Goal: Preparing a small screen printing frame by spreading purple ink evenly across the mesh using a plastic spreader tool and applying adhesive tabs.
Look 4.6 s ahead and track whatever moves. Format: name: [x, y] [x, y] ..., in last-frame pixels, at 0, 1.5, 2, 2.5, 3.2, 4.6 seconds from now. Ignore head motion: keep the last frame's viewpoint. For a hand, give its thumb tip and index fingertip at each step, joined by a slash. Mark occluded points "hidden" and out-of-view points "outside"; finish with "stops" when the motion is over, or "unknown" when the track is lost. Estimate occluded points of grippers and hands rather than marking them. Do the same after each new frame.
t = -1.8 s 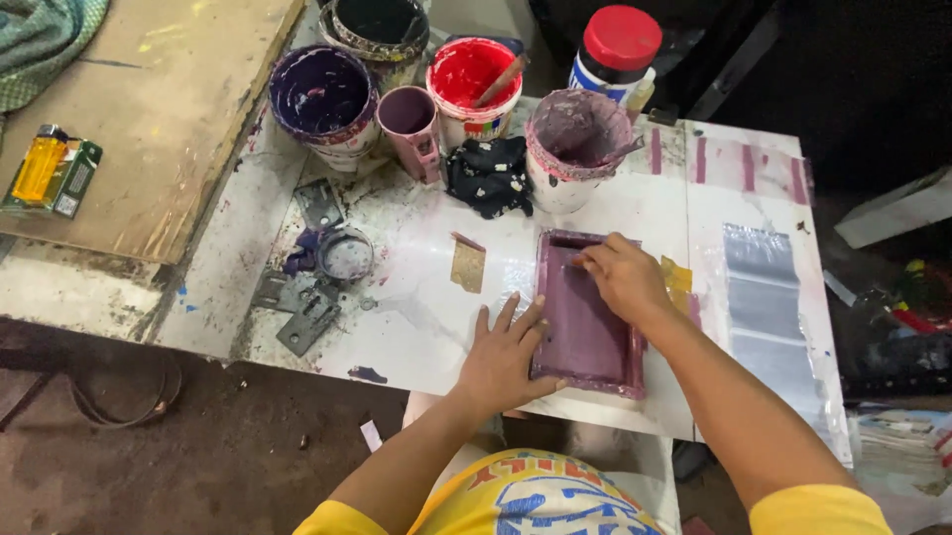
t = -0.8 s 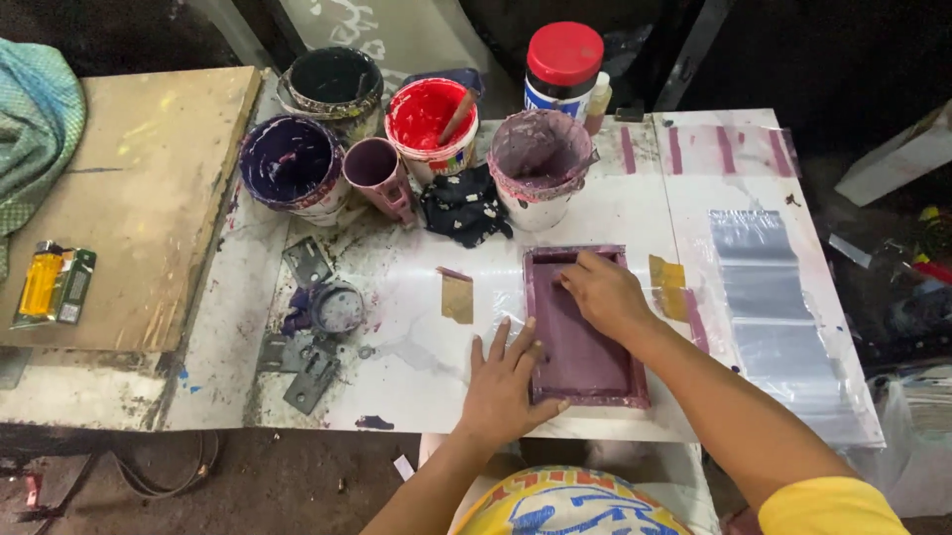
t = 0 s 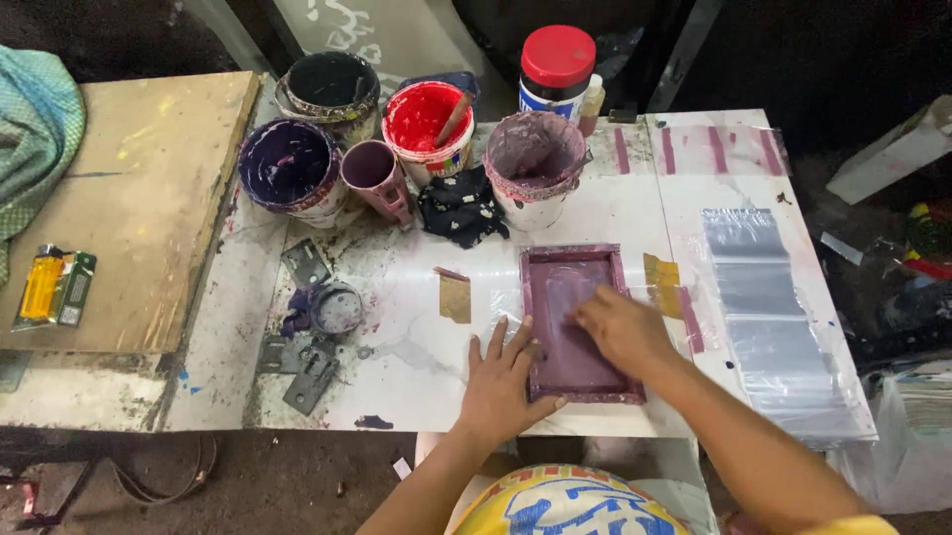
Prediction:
small yellow plastic spreader: hidden hidden hidden hidden [569, 277] [586, 366]
right hand: [579, 315]/[576, 317] [576, 351]/[572, 348] [578, 291]/[583, 290] [586, 353]/[579, 348] [571, 282]/[573, 278] [593, 370]/[593, 367]

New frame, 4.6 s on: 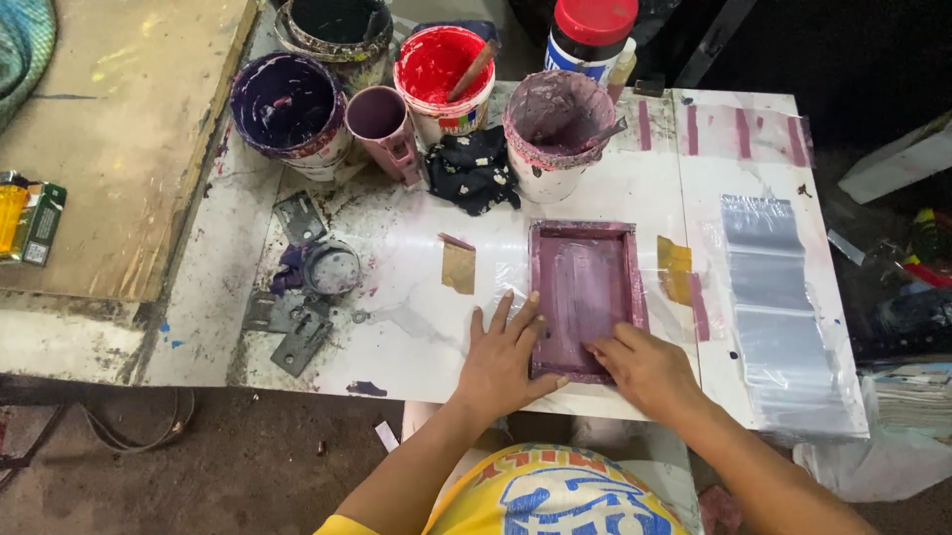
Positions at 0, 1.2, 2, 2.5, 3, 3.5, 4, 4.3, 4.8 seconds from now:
small yellow plastic spreader: [591, 348] [581, 276] hidden hidden [597, 299] [587, 302] [565, 264] [561, 264] [573, 263]
right hand: [598, 352]/[598, 350] [586, 277]/[590, 270] [588, 321]/[587, 317] [564, 302]/[564, 300] [605, 294]/[605, 293] [592, 318]/[591, 314] [569, 269]/[572, 264] [560, 264]/[566, 264] [596, 355]/[601, 356]

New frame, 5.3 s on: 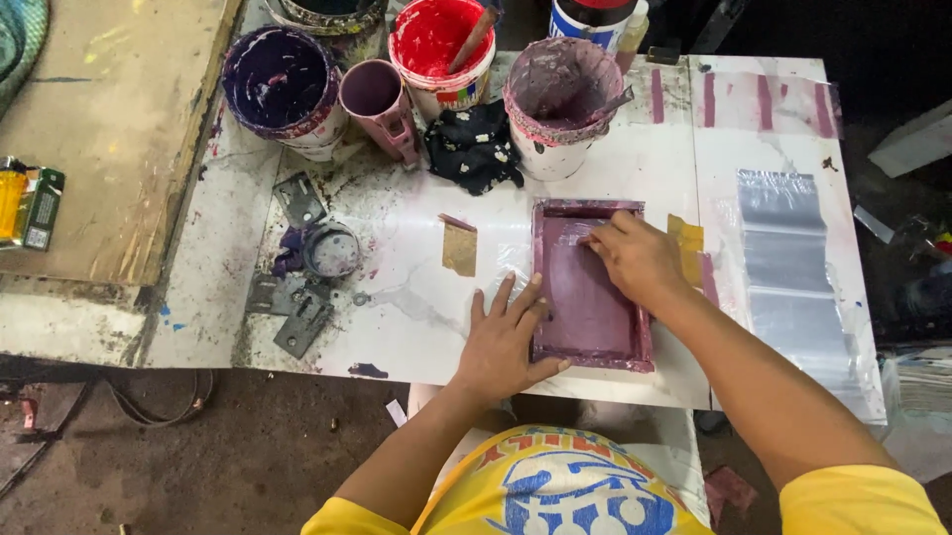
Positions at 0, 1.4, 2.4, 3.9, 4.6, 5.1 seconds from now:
small yellow plastic spreader: [588, 241] [584, 315] [588, 301] [588, 314] [604, 318] [617, 320]
right hand: [590, 242]/[595, 240] [597, 324]/[589, 322] [594, 308]/[592, 304] [592, 313]/[593, 310] [597, 345]/[613, 350] [625, 319]/[624, 308]

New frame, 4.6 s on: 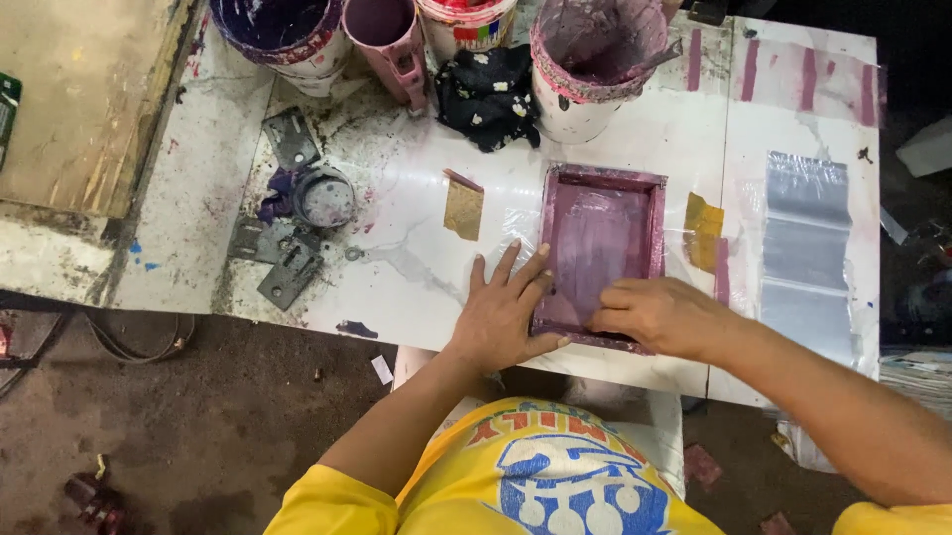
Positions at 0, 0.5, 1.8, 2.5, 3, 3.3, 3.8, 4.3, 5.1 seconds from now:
small purple screen printing frame: [599, 257] [599, 257] [599, 257] [602, 257] [604, 253] [599, 242] [523, 244] [534, 242] [538, 249]
small yellow plastic spreader: [607, 299] [619, 305] [539, 323] stops
left hand: [569, 338]/[550, 275] [566, 340]/[548, 275] [555, 311]/[528, 253] [560, 261]/[529, 251] [546, 261]/[532, 254] [542, 256]/[529, 249] [465, 259]/[451, 249] [475, 251]/[464, 262] [482, 254]/[472, 256]
right hand: [600, 324]/[615, 330] [631, 299]/[632, 287] [731, 317]/[733, 296] [734, 314]/[739, 301] [736, 318]/[738, 302] [735, 318]/[737, 302] [740, 319]/[740, 304] [733, 324]/[729, 299] [741, 327]/[736, 299]

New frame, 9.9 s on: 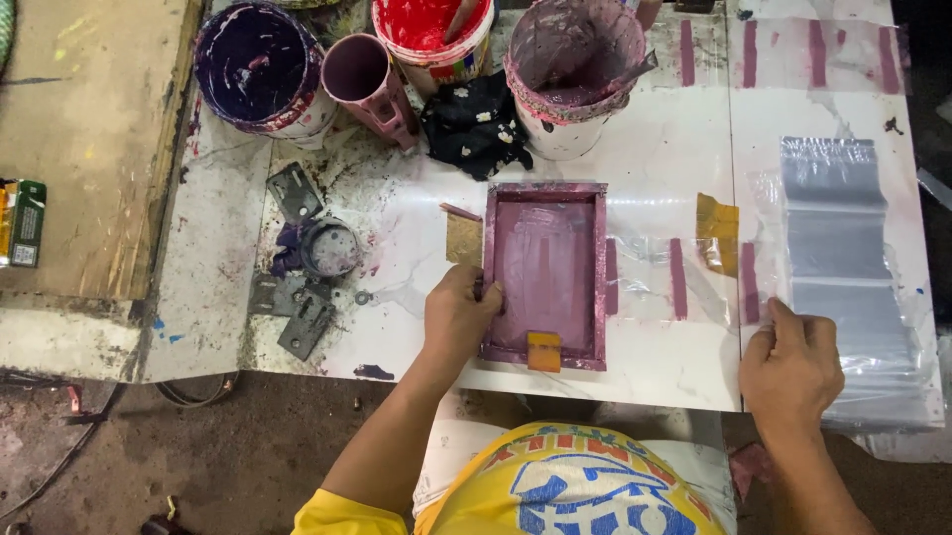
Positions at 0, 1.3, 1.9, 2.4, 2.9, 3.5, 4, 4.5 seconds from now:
small yellow plastic spreader: [544, 351] [560, 306] [558, 223] [555, 211] [549, 213] [550, 225] [532, 217] [528, 290]
left hand: [494, 288]/[483, 289] [505, 337]/[492, 297] [518, 355]/[490, 299] [522, 372]/[489, 299] [527, 370]/[490, 296] stops
right hand: [776, 331]/[774, 301] [560, 305]/[564, 295] [565, 224]/[568, 216] [560, 214]/[563, 210] [550, 213]/[559, 218] [551, 224]/[558, 225] [531, 215]/[541, 220] [531, 297]/[547, 299]

